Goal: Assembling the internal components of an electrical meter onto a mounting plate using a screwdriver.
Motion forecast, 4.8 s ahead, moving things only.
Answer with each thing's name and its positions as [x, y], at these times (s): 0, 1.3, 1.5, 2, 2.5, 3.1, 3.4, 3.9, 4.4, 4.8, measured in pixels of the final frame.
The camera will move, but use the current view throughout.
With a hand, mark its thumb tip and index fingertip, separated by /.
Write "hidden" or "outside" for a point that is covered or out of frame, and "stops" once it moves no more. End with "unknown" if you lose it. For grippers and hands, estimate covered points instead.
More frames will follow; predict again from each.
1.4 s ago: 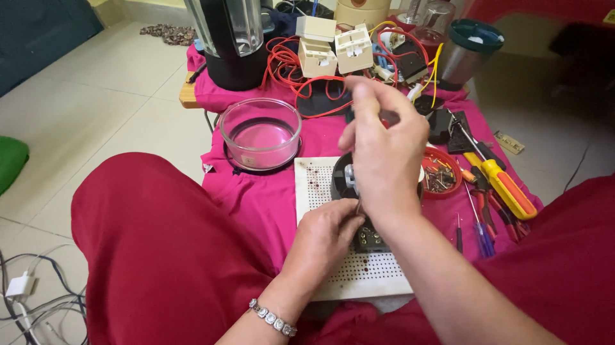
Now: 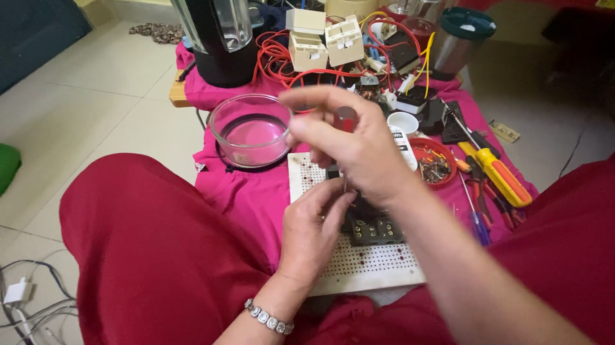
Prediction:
red-handled long screwdriver: [346, 123] [348, 125] [348, 180] [348, 183] [346, 180] [346, 188] [341, 168] [376, 172] [362, 184] [395, 172]
black electric meter with white faceplate: [377, 213] [377, 207] [376, 210] [376, 204] [373, 203] [362, 213] [373, 204] [367, 188] [356, 190] [367, 183]
left hand: [349, 201]/[349, 187] [349, 205]/[355, 195] [351, 205]/[358, 193] [351, 205]/[357, 192] [347, 207]/[354, 194] [349, 208]/[356, 191] [348, 206]/[356, 195] [311, 209]/[318, 201] [329, 235]/[337, 223] [331, 237]/[340, 226]
right hand: [300, 128]/[282, 99] [301, 136]/[289, 84] [311, 107]/[288, 96] [315, 106]/[290, 111] [315, 114]/[289, 110] [317, 96]/[296, 91] [302, 135]/[279, 96] [383, 71]/[366, 82] [362, 92]/[360, 98] [418, 88]/[422, 93]

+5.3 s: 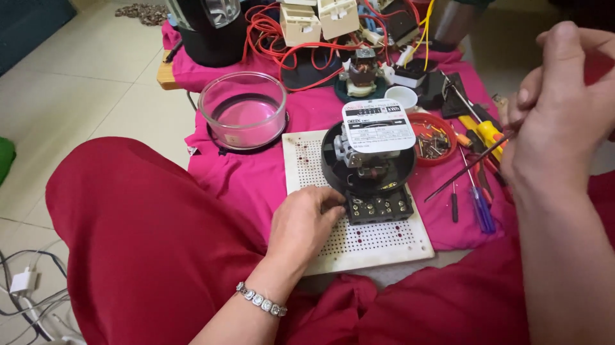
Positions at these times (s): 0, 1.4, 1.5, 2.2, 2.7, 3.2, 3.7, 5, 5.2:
red-handled long screwdriver: [502, 142] [455, 119] [454, 121] [473, 112] [461, 103] [457, 107] [458, 107] [447, 111] [444, 112]
black electric meter with white faceplate: [371, 159] [371, 160] [372, 160] [375, 143] stops
left hand: [336, 214]/[339, 203] [337, 214]/[337, 206] [337, 215]/[337, 207] [432, 174]/[432, 165] [430, 176]/[433, 166] [426, 178]/[432, 168] stops
right hand: [569, 34]/[560, 37] [484, 62]/[454, 34] [478, 65]/[453, 35] [457, 87]/[488, 70] [456, 117]/[469, 80] [441, 128]/[456, 106] [436, 128]/[446, 98] [443, 134]/[433, 107] [429, 131]/[437, 106]

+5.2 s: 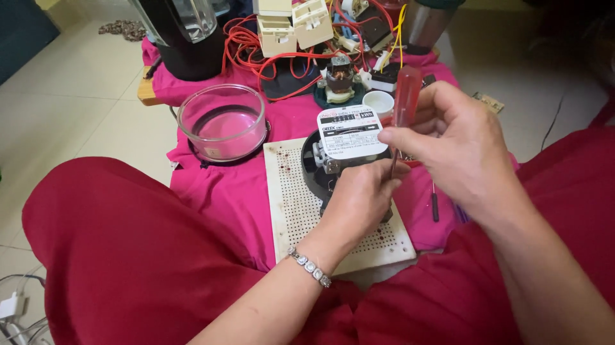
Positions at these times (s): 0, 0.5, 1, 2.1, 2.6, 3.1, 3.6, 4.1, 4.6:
red-handled long screwdriver: [401, 121] [417, 117] [404, 119] [466, 201] [422, 199] [422, 199] [412, 188] [400, 191] [397, 192]
black electric meter with white faceplate: [346, 153] [346, 155] [346, 155] [352, 166] [350, 170] [358, 163] [353, 156] [356, 158] [359, 152]
white perforated mounting plate: [300, 211] [300, 211] [300, 211] [320, 230] [317, 233] [314, 225] [315, 223] [316, 227] [311, 222]
left hand: [393, 187]/[405, 176] [396, 189]/[405, 173] [394, 185]/[402, 176] [269, 171]/[257, 159] [275, 171]/[268, 170] [280, 161]/[262, 148] [274, 167]/[259, 159] [271, 169]/[261, 159] [226, 152]/[229, 169]
right hand: [389, 139]/[395, 115] [403, 137]/[410, 110] [393, 138]/[396, 117] [425, 155]/[420, 155] [388, 187]/[392, 177] [390, 186]/[390, 173] [390, 138]/[394, 159] [387, 134]/[376, 155] [390, 137]/[380, 159]

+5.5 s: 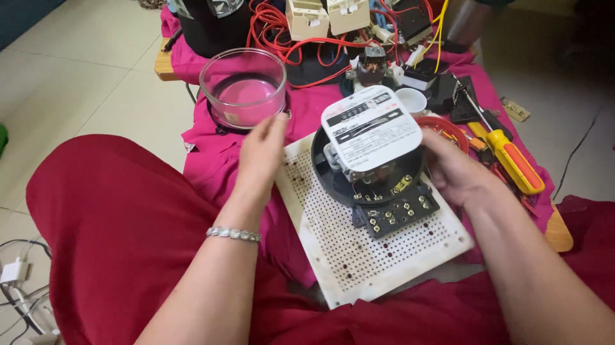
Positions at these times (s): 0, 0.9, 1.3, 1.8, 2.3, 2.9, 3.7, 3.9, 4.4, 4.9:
red-handled long screwdriver: hidden [358, 77] [341, 37] [334, 32] [327, 43] [496, 230] [483, 262] [455, 163] [485, 180] [509, 188]
black electric meter with white faceplate: [371, 158] [328, 142] [303, 110] [313, 118] [311, 127] [312, 126] [307, 124] [308, 124] [306, 125] [312, 128]
white perforated mounting plate: [346, 234] [348, 216] [327, 188] [362, 174] [381, 169] [387, 176] [384, 163] [382, 164] [381, 161] [401, 150]
left hand: [288, 112]/[277, 118] [290, 72]/[310, 99] [268, 64]/[277, 70] [269, 68]/[258, 67] [267, 92]/[253, 71] [265, 94]/[258, 75] [256, 102]/[241, 77] [255, 102]/[240, 76] [257, 103]/[235, 80] [264, 109]/[237, 80]
right hand: [418, 130]/[424, 160] [350, 103]/[360, 106] [324, 62]/[343, 68] [315, 67]/[333, 60] [323, 83]/[328, 75] [429, 233]/[425, 216] [430, 301]/[424, 292] [430, 172]/[437, 165] [469, 237]/[473, 164] [515, 228]/[512, 183]

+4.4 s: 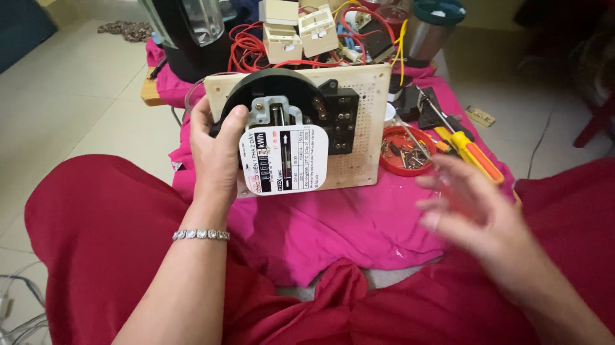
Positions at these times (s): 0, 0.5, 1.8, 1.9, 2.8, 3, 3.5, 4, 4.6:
red-handled long screwdriver: [440, 171] [456, 173] [418, 188] [417, 187] [410, 188] [408, 191] [408, 195] [400, 183] [398, 184]
black electric meter with white faceplate: [284, 132] [290, 135] [290, 141] [290, 140] [292, 142] [293, 144] [293, 148] [295, 146] [304, 154]
white perforated mounting plate: [354, 161] [369, 150] [366, 150] [365, 150] [367, 154] [365, 159] [368, 160] [367, 159] [367, 153]
left hand: [239, 114]/[219, 95] [245, 119]/[220, 95] [219, 104]/[222, 100] [219, 104]/[222, 100] [215, 107]/[222, 102] [215, 108]/[221, 102] [218, 114]/[221, 102] [218, 110]/[224, 102] [331, 132]/[310, 76]
right hand: [430, 219]/[431, 158] [462, 206]/[459, 170] [428, 211]/[418, 188] [428, 210]/[417, 187] [421, 212]/[409, 183] [413, 224]/[414, 185] [408, 217]/[405, 192] [407, 200]/[378, 185] [410, 199]/[383, 185]

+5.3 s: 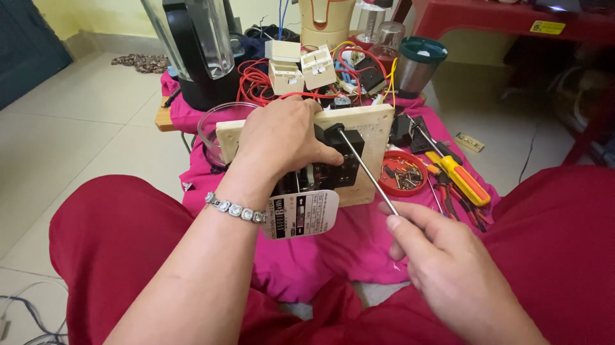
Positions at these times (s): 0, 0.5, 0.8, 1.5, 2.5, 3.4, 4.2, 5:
red-handled long screwdriver: [391, 207] [392, 209] [405, 213] [396, 223] [404, 211] [395, 230] [397, 219] [409, 214]
black electric meter with white faceplate: [307, 182] [309, 184] [310, 182] [308, 185] [307, 187] [312, 190] [311, 191] [308, 194]
right hand: [396, 225]/[381, 215] [402, 222]/[375, 216] [421, 213]/[389, 210] [391, 237]/[386, 230] [440, 213]/[421, 217] [395, 248]/[391, 227] [404, 236]/[389, 215] [442, 215]/[393, 204]

